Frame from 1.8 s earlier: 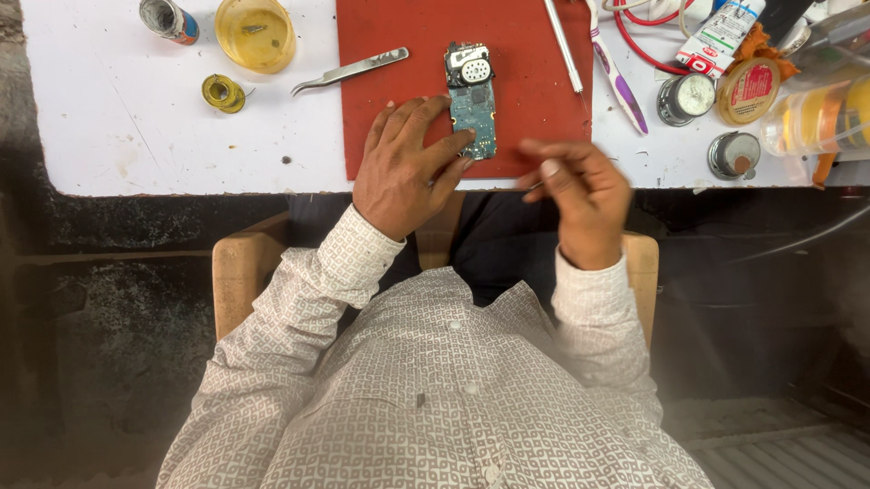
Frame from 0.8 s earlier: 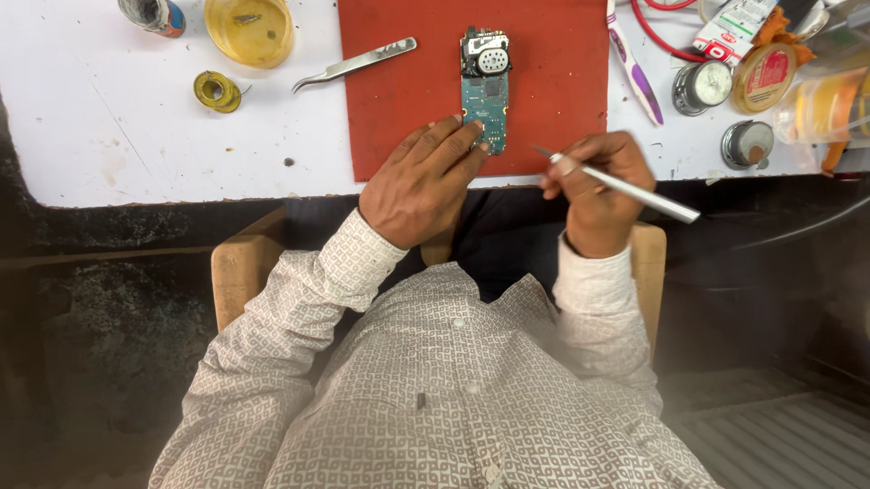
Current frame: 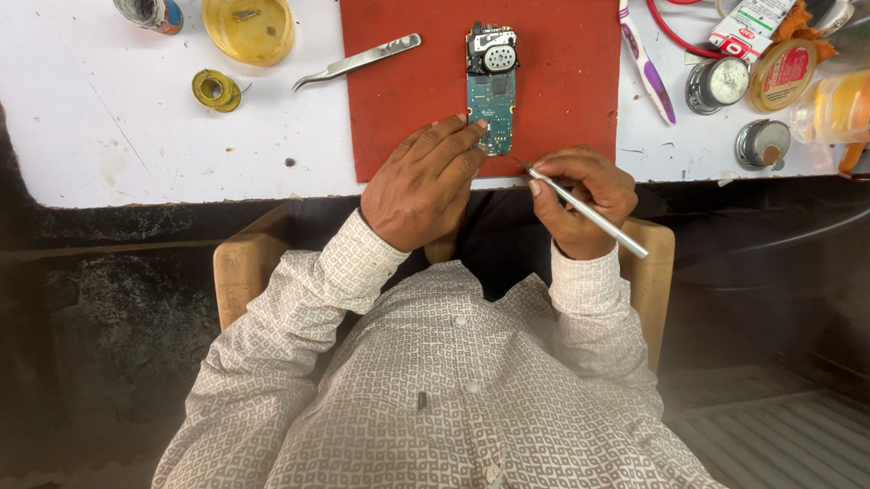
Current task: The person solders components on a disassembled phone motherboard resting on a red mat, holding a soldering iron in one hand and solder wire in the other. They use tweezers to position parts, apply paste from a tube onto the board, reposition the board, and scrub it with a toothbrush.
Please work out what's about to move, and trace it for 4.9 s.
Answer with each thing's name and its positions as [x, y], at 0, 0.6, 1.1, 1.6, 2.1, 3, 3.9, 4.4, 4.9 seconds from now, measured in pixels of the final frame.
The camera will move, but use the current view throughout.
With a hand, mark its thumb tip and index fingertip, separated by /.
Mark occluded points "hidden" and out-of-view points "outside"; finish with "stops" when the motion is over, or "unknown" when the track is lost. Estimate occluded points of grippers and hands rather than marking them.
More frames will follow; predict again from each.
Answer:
silver craft knife: [580, 206] [567, 202] [570, 201] [578, 189] [584, 178] [580, 183] [586, 186] [580, 186] [580, 183]
right hand: [532, 177]/[542, 167] [517, 174]/[525, 165] [518, 172]/[524, 163] [525, 167]/[530, 156] [527, 163]/[531, 150] [524, 168]/[529, 156] [531, 168]/[539, 154] [529, 165]/[530, 157] [528, 164]/[529, 156]

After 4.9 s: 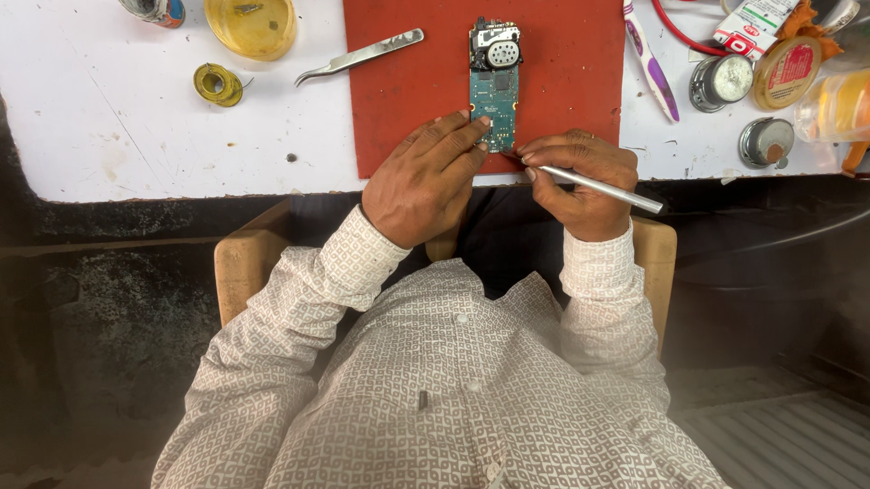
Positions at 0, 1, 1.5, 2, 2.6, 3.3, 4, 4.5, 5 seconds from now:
silver craft knife: [582, 181] [586, 179] [588, 176] [587, 175] [586, 175] [589, 172] [589, 173] [594, 173] [573, 198]

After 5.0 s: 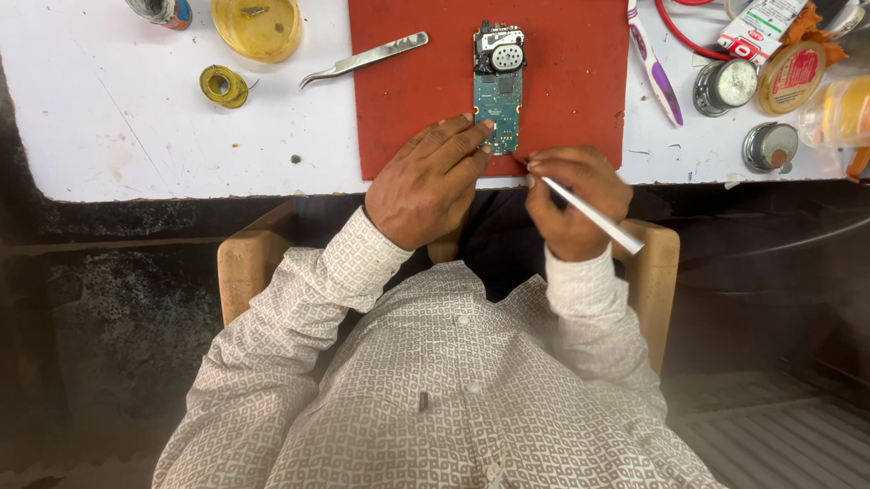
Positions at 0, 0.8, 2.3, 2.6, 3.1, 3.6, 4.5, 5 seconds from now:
silver craft knife: [576, 201] [520, 223] [525, 230] [528, 225] [531, 228] [570, 228] [536, 226] [584, 198]
right hand: [535, 170]/[537, 164] [509, 191]/[507, 178] [511, 188]/[513, 178] [513, 186]/[514, 177] [513, 185]/[514, 176] [552, 181]/[558, 171] [512, 184]/[515, 177] [538, 167]/[545, 161]

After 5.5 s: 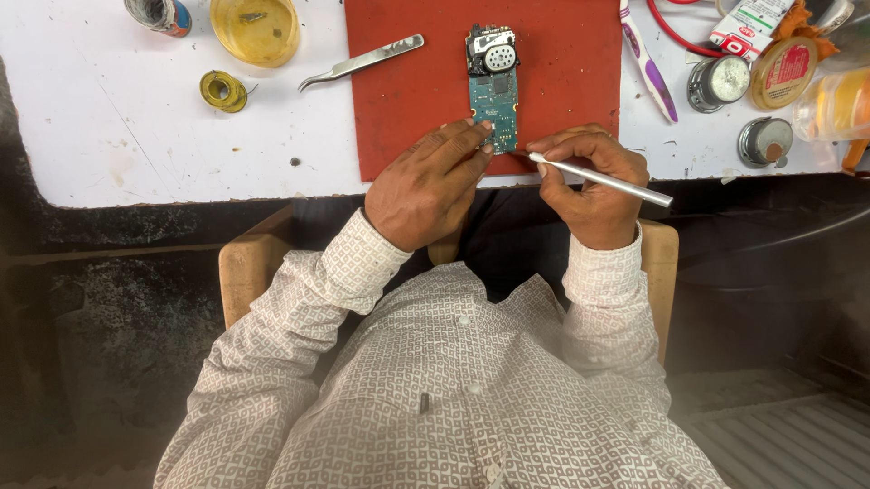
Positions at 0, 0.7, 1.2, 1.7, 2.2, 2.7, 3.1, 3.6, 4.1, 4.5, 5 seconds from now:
silver craft knife: [591, 175] [590, 174] [665, 119] [651, 66] stops
purple and white toothbrush: [640, 53] [640, 53] [640, 53] [639, 49] [637, 136] [514, 203] [514, 175] [517, 219] [514, 175] [516, 217] [515, 171]
right hand: [539, 160]/[547, 156] [537, 161]/[544, 155] [618, 106]/[618, 137] [636, 72]/[656, 62] [630, 173]/[646, 146] [514, 255]/[526, 207] [512, 257]/[530, 200] [514, 264]/[531, 204] [515, 254]/[533, 199] [514, 259]/[532, 201] [516, 246]/[534, 192]

